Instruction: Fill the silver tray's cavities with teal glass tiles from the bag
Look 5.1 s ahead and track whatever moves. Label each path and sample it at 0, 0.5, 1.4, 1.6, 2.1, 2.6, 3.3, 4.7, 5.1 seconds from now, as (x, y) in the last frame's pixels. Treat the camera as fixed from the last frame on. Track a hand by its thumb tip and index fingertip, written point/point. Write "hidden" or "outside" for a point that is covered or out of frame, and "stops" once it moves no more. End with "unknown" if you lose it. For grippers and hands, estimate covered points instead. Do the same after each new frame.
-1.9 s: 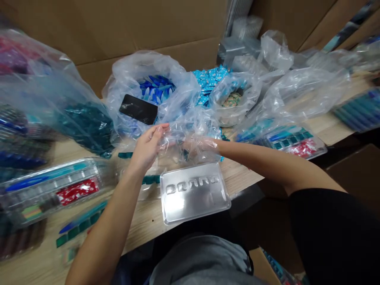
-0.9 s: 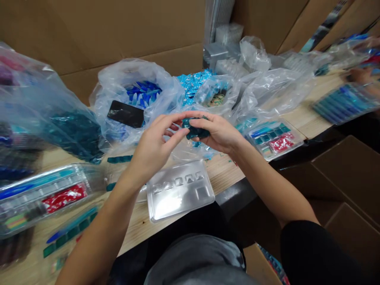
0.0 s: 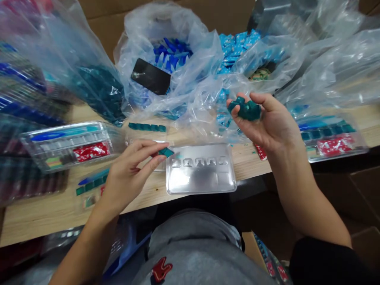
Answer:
handful of teal glass tiles: (246, 108) (243, 112) (216, 153) (214, 155) (232, 155) (228, 157) (228, 158) (250, 166) (233, 188)
teal glass tile: (167, 152) (173, 161) hidden hidden hidden hidden hidden (178, 165) (178, 165)
teal glass tile: hidden hidden hidden hidden hidden hidden (193, 164) (203, 163) (203, 163)
teal glass tile: hidden hidden (214, 169) (203, 191) (203, 191) (203, 191) (203, 191) (203, 191) (208, 187)
left hand: (166, 155)/(172, 144) (168, 163)/(176, 156) (185, 156)/(188, 148) (181, 159)/(184, 150) (177, 168)/(187, 166) (183, 167)/(192, 163) (184, 167)/(197, 159) (204, 196)/(209, 187) (203, 193)/(204, 191)
right hand: (244, 92)/(244, 98) (236, 95)/(236, 100) (210, 148)/(211, 139) (207, 148)/(208, 142) (221, 153)/(221, 147) (220, 158)/(217, 146) (227, 154)/(221, 149) (236, 161)/(231, 155) (215, 193)/(216, 183)

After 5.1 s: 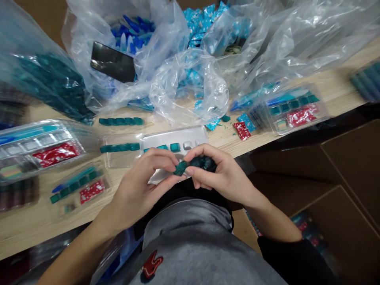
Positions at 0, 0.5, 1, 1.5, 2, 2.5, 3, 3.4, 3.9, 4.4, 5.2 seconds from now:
handful of teal glass tiles: (202, 164) (202, 162) (219, 151) (229, 143) (222, 150) (249, 142) (241, 151) (233, 163) (230, 168) (240, 158) (183, 163)
clear silvery cavity tray: (177, 147) (177, 147) (177, 147) (177, 147) (177, 147) (177, 147) (179, 154) (177, 154) (179, 156) (155, 149) (119, 140)
teal glass tile: (148, 150) (148, 150) hidden hidden hidden hidden (153, 152) (150, 153) (149, 153) (129, 144) (100, 131)
teal glass tile: (162, 148) (162, 148) hidden hidden hidden hidden (165, 150) (163, 151) (163, 149) (141, 142) (110, 131)
teal glass tile: (175, 147) (175, 147) (175, 147) hidden hidden hidden (177, 147) (175, 148) (176, 147) (153, 140) (119, 131)
teal glass tile: (180, 168) (182, 171) (176, 154) (190, 144) (190, 145) (189, 145) (189, 145) (187, 145) (188, 142) (165, 138) (130, 131)
teal glass tile: hidden hidden hidden hidden (202, 152) (201, 143) (201, 143) (200, 143) (201, 138) (177, 135) (139, 130)
left hand: (177, 174)/(175, 172) (172, 172)/(182, 166) (175, 161)/(180, 152) (193, 150)/(190, 141) (199, 152)/(209, 145) (208, 146)/(200, 142) (176, 174)/(171, 183) (173, 173)/(169, 182) (175, 173)/(173, 179) unknown
right hand: (183, 171)/(187, 162) (186, 168)/(183, 161) (203, 150)/(198, 145) (217, 148)/(213, 129) (209, 153)/(203, 132) (236, 137)/(232, 134) (226, 147)/(223, 146) (217, 161)/(216, 157) (210, 168)/(214, 155) (225, 159)/(224, 143) (161, 172)/(161, 156)

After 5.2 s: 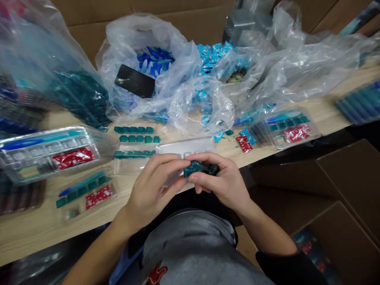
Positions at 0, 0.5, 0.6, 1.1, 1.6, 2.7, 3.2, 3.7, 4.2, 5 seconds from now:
handful of teal glass tiles: (202, 169) (209, 177) (214, 179) (207, 181) (205, 183) (220, 190) hidden hidden hidden (227, 160)
teal glass tile: (190, 169) (193, 172) (194, 171) (186, 173) (175, 181) (196, 183) (208, 167) (217, 154) (210, 151) hidden
left hand: (185, 174)/(190, 165) (186, 176)/(191, 170) (184, 175)/(193, 169) (179, 174)/(193, 165) (167, 176)/(184, 169) (195, 182)/(197, 187) (186, 173)/(193, 169) (243, 189)/(254, 188) (234, 208)/(240, 200) (207, 166)/(213, 150)
right hand: (184, 175)/(182, 162) (194, 179)/(181, 161) (194, 178)/(180, 162) (189, 180)/(175, 165) (180, 187)/(174, 176) (199, 190)/(190, 178) (212, 159)/(206, 154) (219, 154)/(214, 152) (211, 153)/(204, 150) (220, 127)/(201, 137)

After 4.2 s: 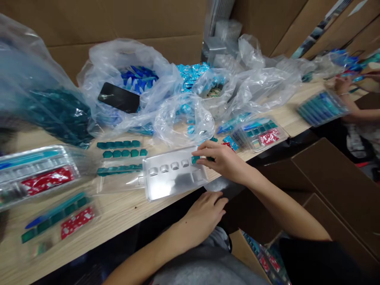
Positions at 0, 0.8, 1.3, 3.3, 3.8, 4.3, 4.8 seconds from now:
handful of teal glass tiles: hidden (209, 166) (198, 169) (195, 195) (195, 202) hidden hidden
teal glass tile: hidden hidden hidden (171, 209) (168, 220) (188, 167) (180, 162)
left hand: (222, 212)/(227, 202) (190, 173)/(194, 158) (189, 169)/(194, 162) unknown
right hand: (196, 161)/(189, 158) (200, 137)/(184, 147) (189, 137)/(174, 149) (176, 212)/(168, 190) (172, 232)/(165, 201) (193, 167)/(187, 162) (184, 163)/(184, 161)

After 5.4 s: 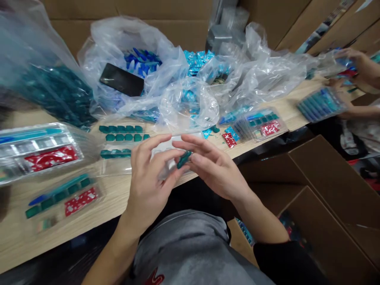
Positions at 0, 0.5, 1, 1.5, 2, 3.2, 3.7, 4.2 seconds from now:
clear plastic bag of tiles: (189, 106) (189, 106) (189, 106) (189, 106) (189, 106) hidden hidden (206, 100)
teal glass tile: (184, 159) (179, 171) (169, 170) (170, 179) (179, 148) stops
left hand: (184, 163)/(184, 155) (175, 173)/(174, 175) (166, 177)/(166, 173) (166, 183)/(171, 180) (134, 184)/(142, 178) (129, 159)/(137, 155) (186, 122)/(178, 109) (193, 87)/(194, 69)
right hand: (189, 154)/(176, 142) (183, 176)/(176, 162) (172, 177)/(167, 166) (173, 183)/(166, 175) (175, 152)/(181, 150) unknown

